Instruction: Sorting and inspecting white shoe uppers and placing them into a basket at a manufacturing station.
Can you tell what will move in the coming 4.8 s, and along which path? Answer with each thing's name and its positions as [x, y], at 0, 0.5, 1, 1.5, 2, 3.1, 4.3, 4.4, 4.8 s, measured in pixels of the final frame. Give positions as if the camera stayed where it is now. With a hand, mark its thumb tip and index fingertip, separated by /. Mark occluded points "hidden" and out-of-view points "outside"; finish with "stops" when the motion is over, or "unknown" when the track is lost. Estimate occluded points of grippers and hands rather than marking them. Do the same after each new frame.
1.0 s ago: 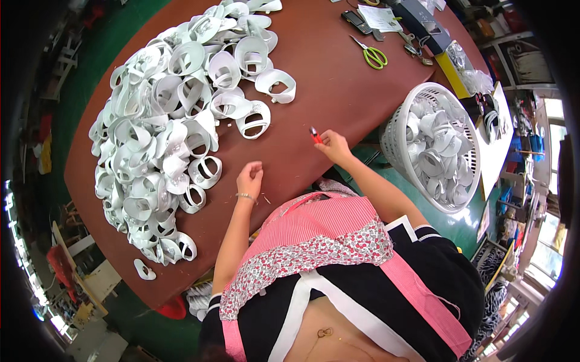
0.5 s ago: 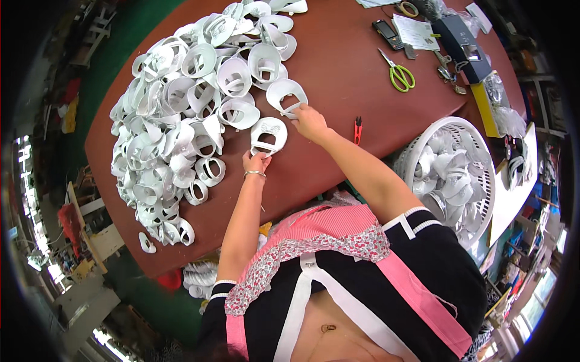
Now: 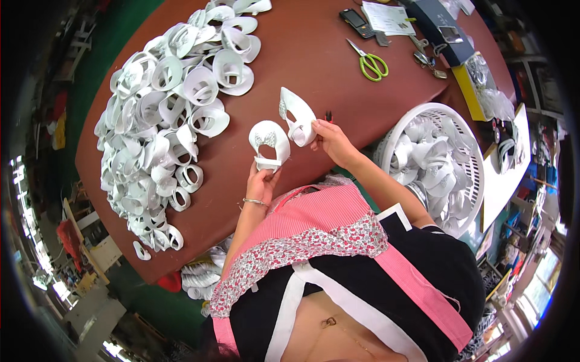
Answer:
white shoe upper with strap: [269, 145] [297, 115] [300, 114] [297, 115] [297, 132] [324, 132] [300, 127] [294, 126] [250, 119]
white shoe upper with strap: [297, 117] [334, 102] [337, 103] [333, 103] [309, 123] [328, 121] [304, 124] [298, 122] [255, 117]
white shoe upper: hidden hidden hidden hidden hidden [434, 150] [432, 146] [433, 146] [427, 136]
left hand: [269, 170]/[261, 154] [290, 142]/[294, 133] [293, 144]/[294, 133] [293, 146]/[290, 133] [291, 148]/[301, 139] [318, 141]/[317, 132] [295, 137]/[309, 137] [291, 136]/[305, 135] [248, 130]/[255, 128]
right hand: [316, 121]/[309, 129] [347, 122]/[336, 126] [351, 123]/[339, 125] [348, 122]/[337, 123] [331, 138]/[324, 141] [429, 154]/[432, 146] [424, 149]/[432, 146] [425, 148]/[433, 146] [422, 143]/[438, 139]

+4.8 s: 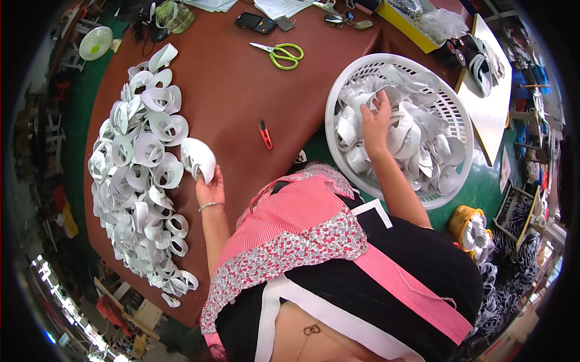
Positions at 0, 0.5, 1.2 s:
white shoe upper: [367, 96] [384, 101] hidden
left hand: [200, 171]/[207, 165] [214, 180]/[215, 180] [316, 150]/[299, 137]
right hand: [364, 106]/[382, 93] [355, 124]/[372, 107] [414, 203]/[428, 198]

